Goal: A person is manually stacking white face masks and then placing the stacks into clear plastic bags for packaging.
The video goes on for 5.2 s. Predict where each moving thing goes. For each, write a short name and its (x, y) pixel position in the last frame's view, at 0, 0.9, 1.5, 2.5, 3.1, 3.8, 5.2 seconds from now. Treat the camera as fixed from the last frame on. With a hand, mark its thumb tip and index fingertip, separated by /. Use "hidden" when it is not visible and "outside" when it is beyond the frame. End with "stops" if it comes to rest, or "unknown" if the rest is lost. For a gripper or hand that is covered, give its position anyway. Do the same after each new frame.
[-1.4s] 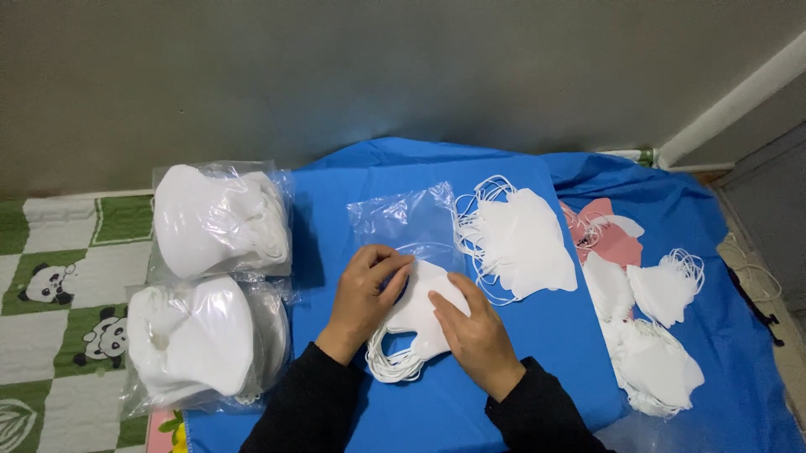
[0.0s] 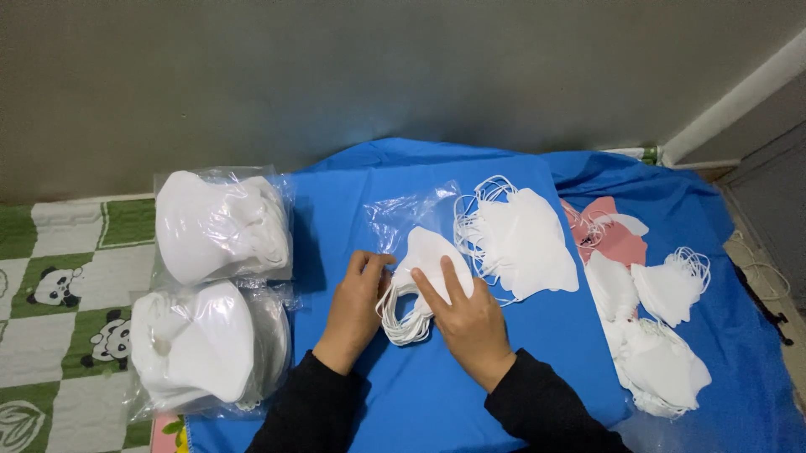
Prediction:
stack of white face masks: (426, 279) (417, 237) (417, 246) (422, 251) (419, 258) (419, 258) (423, 267)
clear plastic bag: (411, 228) (401, 224) (404, 234) (419, 260) (416, 264) (416, 264) (421, 269)
left hand: (389, 286)/(393, 261) (401, 275)/(405, 269) (387, 289)/(400, 276) (442, 274)/(441, 269) (385, 309)/(382, 286) (399, 318)/(407, 295) (397, 298)/(369, 258)
right hand: (447, 302)/(416, 269) (419, 266)/(394, 225) (433, 280)/(405, 248) (403, 373)/(404, 340) (407, 372)/(401, 343) (483, 352)/(464, 320) (470, 293)/(473, 281)

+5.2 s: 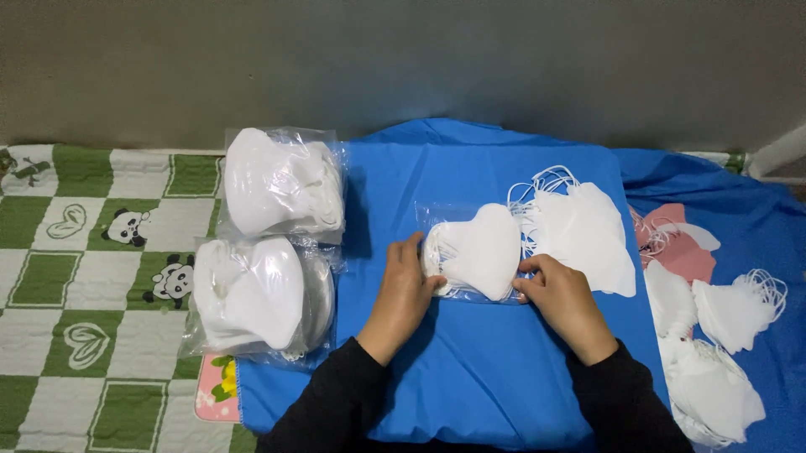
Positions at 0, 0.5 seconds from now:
stack of white face masks: (474, 252) (486, 283)
clear plastic bag: (471, 253) (484, 285)
left hand: (443, 279)/(419, 237) (447, 309)/(434, 256)
right hand: (517, 284)/(521, 273) (532, 318)/(533, 315)

